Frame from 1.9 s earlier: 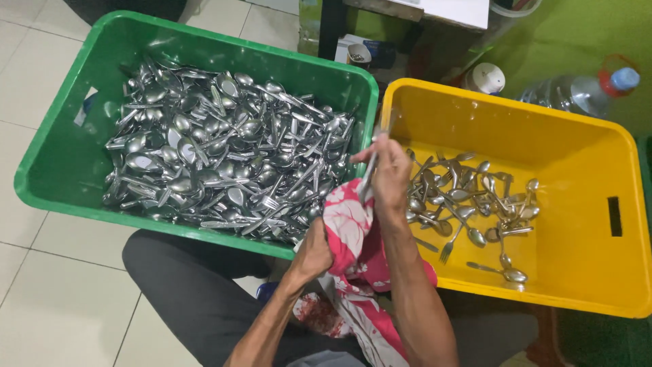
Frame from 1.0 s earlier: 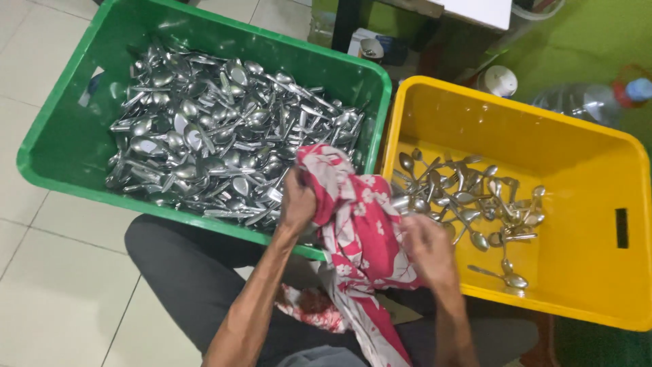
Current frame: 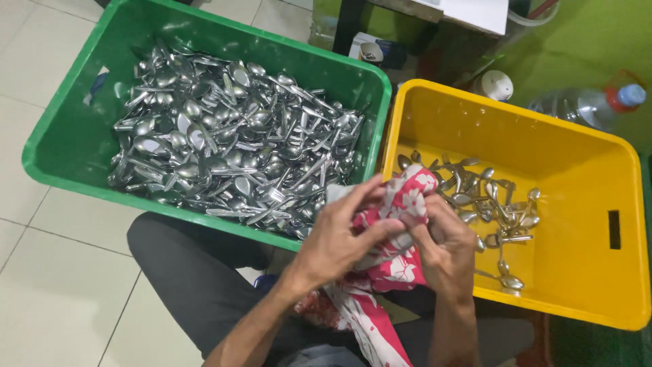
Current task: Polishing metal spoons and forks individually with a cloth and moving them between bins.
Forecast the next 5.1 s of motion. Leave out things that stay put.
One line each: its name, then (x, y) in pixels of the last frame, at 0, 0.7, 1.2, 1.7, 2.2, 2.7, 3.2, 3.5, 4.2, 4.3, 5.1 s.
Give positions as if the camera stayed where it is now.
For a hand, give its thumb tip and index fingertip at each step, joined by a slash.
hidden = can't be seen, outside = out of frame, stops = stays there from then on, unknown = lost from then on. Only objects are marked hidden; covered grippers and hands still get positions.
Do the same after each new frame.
pink and white floral cloth: (385, 250) (412, 204) (375, 245) (379, 242) (373, 250) (373, 254) (374, 251) (371, 251) stops
metal spoon: hidden hidden hidden hidden (283, 154) (306, 179) (296, 173) (300, 179) stops
left hand: (400, 226)/(385, 178) (402, 269)/(382, 273) (313, 135)/(306, 131) (284, 134)/(280, 132) (281, 182)/(279, 176) (294, 194)/(293, 197) (284, 195)/(289, 209) (285, 198)/(291, 211) (284, 198)/(290, 210) (283, 198)/(290, 210) (288, 201)/(292, 213)
right hand: (402, 215)/(401, 218) (428, 135)/(445, 108) (374, 137)/(366, 143) (381, 138)/(364, 143) (362, 141)/(361, 140) (357, 146)/(362, 138) (309, 167)/(307, 161) (316, 154)/(317, 148) (311, 169)/(312, 165) (312, 171)/(310, 166) (318, 161)/(320, 153)

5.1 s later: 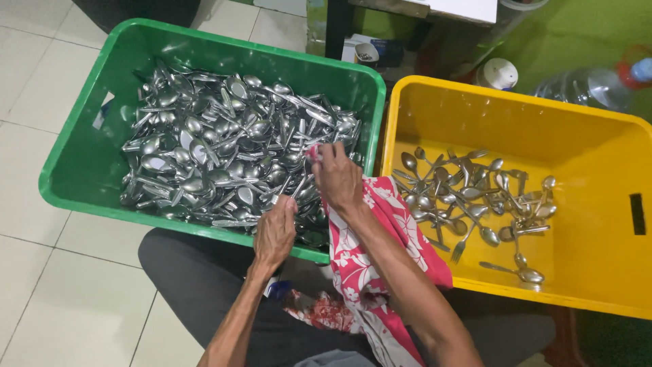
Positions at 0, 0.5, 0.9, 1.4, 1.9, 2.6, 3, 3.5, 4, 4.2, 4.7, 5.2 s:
metal spoon: (302, 182) (298, 181) (299, 183) (301, 181) (298, 170) (297, 180) (300, 174) (302, 187) (309, 193) (312, 195) (306, 158) (288, 175)
left hand: (289, 202)/(293, 214) (288, 201)/(293, 212) (288, 203)/(294, 213) (289, 202)/(295, 213) (278, 194)/(295, 198) (287, 196)/(296, 212) (287, 196)/(295, 212) (300, 204)/(299, 210) (303, 209)/(299, 214) (303, 211)/(299, 218) (287, 189)/(295, 206) (284, 187)/(274, 215)
right hand: (319, 162)/(321, 153) (312, 166)/(313, 159) (312, 168)/(314, 160) (313, 167)/(313, 159) (346, 140)/(345, 139) (316, 153)/(314, 151) (326, 149)/(322, 146) (311, 166)/(307, 159) (319, 161)/(325, 157) (326, 159)/(332, 156) (292, 182)/(289, 171) (312, 157)/(312, 150)

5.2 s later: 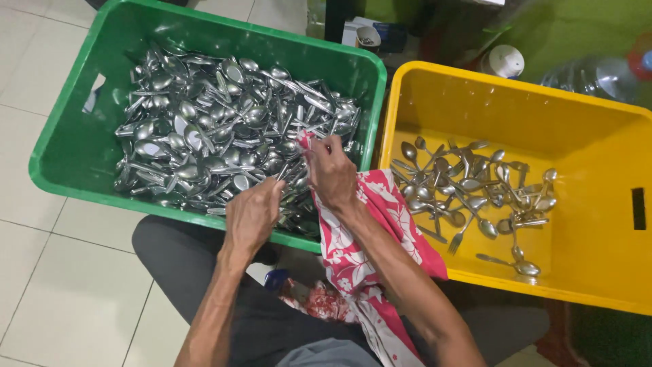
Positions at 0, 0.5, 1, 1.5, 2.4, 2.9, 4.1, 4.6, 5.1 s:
metal spoon: (286, 169) (264, 150) (293, 149) (341, 127) (347, 121) (343, 129) (325, 215) (317, 156) (299, 204)
left hand: (282, 182)/(272, 210) (275, 165)/(260, 172) (288, 150)/(281, 160) (348, 216)/(343, 210) (328, 176)/(333, 179) (326, 178)/(331, 178) (324, 220)/(326, 222) (307, 187)/(306, 186) (287, 226)/(287, 225)
right hand: (311, 151)/(311, 144) (328, 136)/(336, 145) (310, 178)/(304, 163) (338, 149)/(330, 144) (344, 150)/(336, 143) (342, 150)/(333, 145) (353, 148)/(348, 150) (328, 153)/(322, 147) (340, 146)/(332, 145)

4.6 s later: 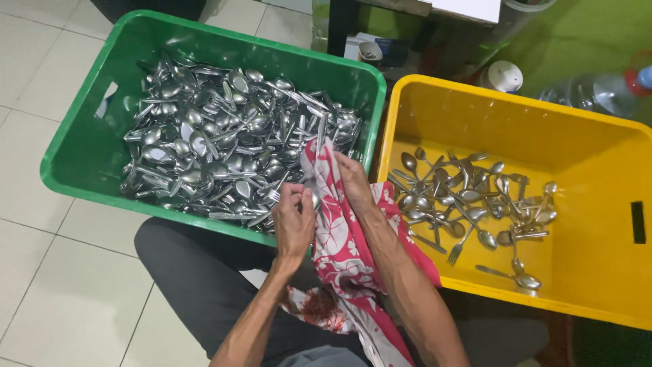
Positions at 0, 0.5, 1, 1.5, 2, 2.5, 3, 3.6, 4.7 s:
pink and white floral cloth: (354, 247) (352, 247) (353, 252) (351, 251) (361, 248) (351, 259) (349, 254) (345, 255) (370, 271)
metal spoon: (318, 163) (297, 210) (291, 161) (278, 150) (326, 111) (270, 148) (290, 161) (283, 176) hidden
left hand: (307, 193)/(306, 192) (287, 231)/(287, 230) (287, 161)/(285, 160) (266, 132)/(256, 126) (357, 252)/(336, 230) (277, 153)/(301, 151) (281, 173)/(296, 171) (278, 193)/(288, 191) (397, 192)/(396, 181)
right hand: (329, 160)/(323, 154) (341, 154)/(333, 153) (296, 180)/(294, 178) (301, 173)/(300, 183) (339, 149)/(329, 157) (301, 174)/(296, 192) (324, 152)/(324, 146) (329, 149)/(327, 144) (295, 227)/(304, 210)

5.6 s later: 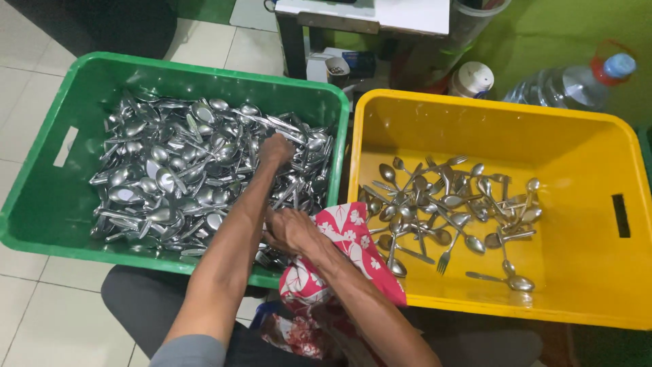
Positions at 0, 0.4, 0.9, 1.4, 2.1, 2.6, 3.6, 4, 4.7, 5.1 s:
pink and white floral cloth: (341, 260) (341, 262) (332, 273) (315, 271) (325, 266) (328, 269) (328, 270) (323, 272) stops
metal spoon: hidden hidden hidden (258, 199) (252, 196) (253, 200) (263, 208) (260, 197) (264, 205) (251, 185)
left hand: (288, 146)/(283, 150) (278, 149)/(278, 148) (214, 180)/(212, 175) (241, 214)/(257, 218) (241, 213)/(255, 223) (246, 214)/(258, 224) (254, 218)/(262, 230) (247, 217)/(258, 229) (248, 217)/(258, 232) (272, 190)/(279, 203)
right hand: (264, 236)/(275, 230) (268, 238)/(274, 226) (271, 228)/(270, 217) (307, 152)/(303, 139) (284, 191)/(281, 183) (271, 202)/(269, 195) (278, 197)/(277, 186) (300, 175)/(299, 170) (283, 189)/(285, 175) (276, 196)/(278, 186)

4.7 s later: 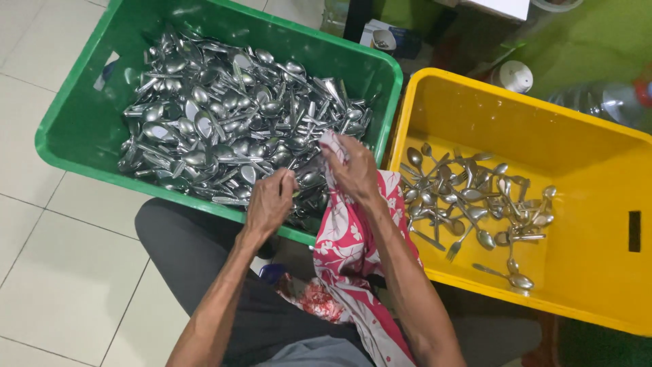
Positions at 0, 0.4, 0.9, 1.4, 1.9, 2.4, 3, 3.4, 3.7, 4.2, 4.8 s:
metal spoon: (304, 166) (293, 144) (311, 166) (301, 173) (308, 163) (306, 165) (311, 169) (311, 162) (321, 145) (325, 136) (300, 138)
left hand: (286, 175)/(293, 192) (315, 152)/(317, 167) (306, 170)/(312, 172) (306, 180)/(317, 176) (310, 174)/(302, 164) (312, 179)/(303, 164) (306, 192)/(300, 177) (305, 174)/(281, 133) (334, 180)/(283, 167) (348, 188)/(329, 196) (302, 148)/(313, 153)
right hand: (324, 153)/(328, 140) (316, 160)/(319, 150) (317, 154)/(312, 147) (304, 164)/(303, 159) (318, 150)/(318, 142) (316, 153)/(317, 144) (325, 148)/(323, 145) (332, 151)/(330, 143) (347, 140)/(347, 137) (349, 136)/(351, 138) (346, 138)/(340, 143)

